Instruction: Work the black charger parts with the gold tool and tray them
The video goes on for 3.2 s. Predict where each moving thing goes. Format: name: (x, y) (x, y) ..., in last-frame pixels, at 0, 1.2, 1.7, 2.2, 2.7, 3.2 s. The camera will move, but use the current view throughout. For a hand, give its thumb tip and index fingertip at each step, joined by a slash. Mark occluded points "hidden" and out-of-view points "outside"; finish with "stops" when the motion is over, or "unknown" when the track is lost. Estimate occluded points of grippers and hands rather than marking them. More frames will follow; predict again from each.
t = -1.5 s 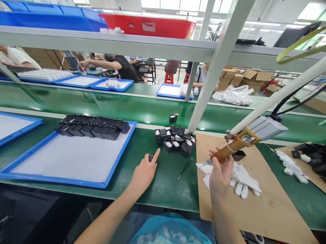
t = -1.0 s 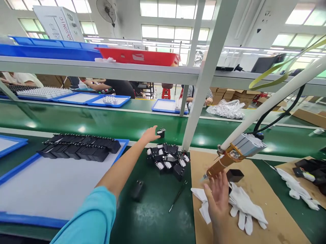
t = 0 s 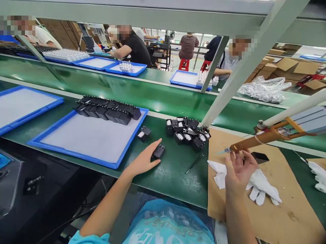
black charger with orange port: (158, 152) (171, 175) (180, 173) (175, 171) stops
left hand: (159, 161)/(161, 141) (165, 165)/(170, 163) (168, 189)/(167, 163) (178, 176)/(174, 158) (180, 175)/(176, 156) (182, 178)/(178, 158)
right hand: (225, 157)/(241, 150) (168, 181)/(165, 167) (181, 166)/(176, 167) (177, 166)/(168, 168) (177, 166)/(169, 167) (178, 165)/(168, 171)

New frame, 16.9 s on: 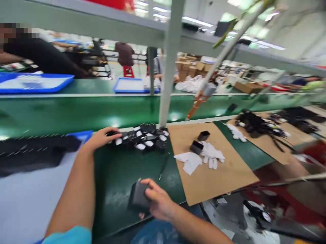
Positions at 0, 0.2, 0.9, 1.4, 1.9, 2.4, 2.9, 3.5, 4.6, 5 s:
black charger with orange port: (141, 195) (150, 180) (141, 198) (140, 203) (147, 207) (155, 194) (152, 183) (152, 182) (147, 191) (146, 191)
right hand: (147, 190)/(141, 184) (156, 173)/(150, 176) (141, 206)/(136, 193) (145, 209)/(137, 198) (152, 212)/(142, 205) (154, 202)/(156, 185) (155, 180)/(148, 181) (156, 177)/(145, 182) (148, 190)/(148, 181) (148, 192)/(148, 181)

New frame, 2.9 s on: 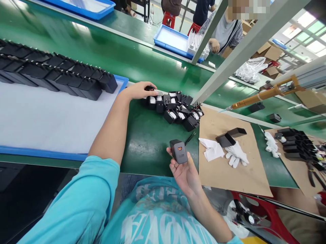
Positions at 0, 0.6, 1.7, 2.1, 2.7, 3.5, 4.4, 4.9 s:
black charger with orange port: (178, 151) (177, 150) (171, 156) (170, 155) (164, 151) (104, 96) (101, 94) (100, 93)
black charger with white insert: (275, 118) (275, 118) (275, 118) (275, 118) (275, 118) (275, 118) (275, 118) (257, 99)
left hand: (158, 94)/(157, 90) (158, 94)/(157, 90) (158, 94)/(157, 90) (158, 94)/(156, 90) (180, 109)/(180, 96) (110, 103)/(105, 87) (155, 78)/(146, 87) (194, 87)/(193, 78)
right hand: (187, 151)/(176, 148) (184, 149)/(171, 147) (178, 157)/(174, 148) (176, 157)/(174, 148) (164, 161)/(171, 151) (175, 157)/(169, 152) (249, 107)/(267, 98) (231, 101)/(233, 97)

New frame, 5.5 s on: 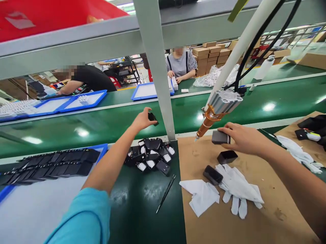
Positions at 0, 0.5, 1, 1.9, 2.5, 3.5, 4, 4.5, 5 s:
gold dispensing tool: (210, 119) (210, 119) (210, 119) outside outside hidden outside outside outside
black charger with white insert: (152, 118) (118, 224) (113, 235) (129, 233) outside (133, 241) (120, 238) (126, 240) (135, 230)
black charger with white insert: (221, 138) (197, 151) (169, 166) stops
left hand: (157, 123)/(152, 112) (122, 225)/(128, 201) (127, 225)/(127, 199) (140, 232)/(136, 213) outside/(135, 226) outside/(137, 222) (130, 237)/(133, 211) (131, 236)/(137, 224) (136, 226)/(145, 214)
right hand: (220, 145)/(216, 132) (178, 169)/(176, 162) (215, 131)/(227, 118) outside/(149, 205) outside/(141, 227) outside/(117, 239) outside/(142, 218) outside/(159, 213) (180, 242)/(166, 224)

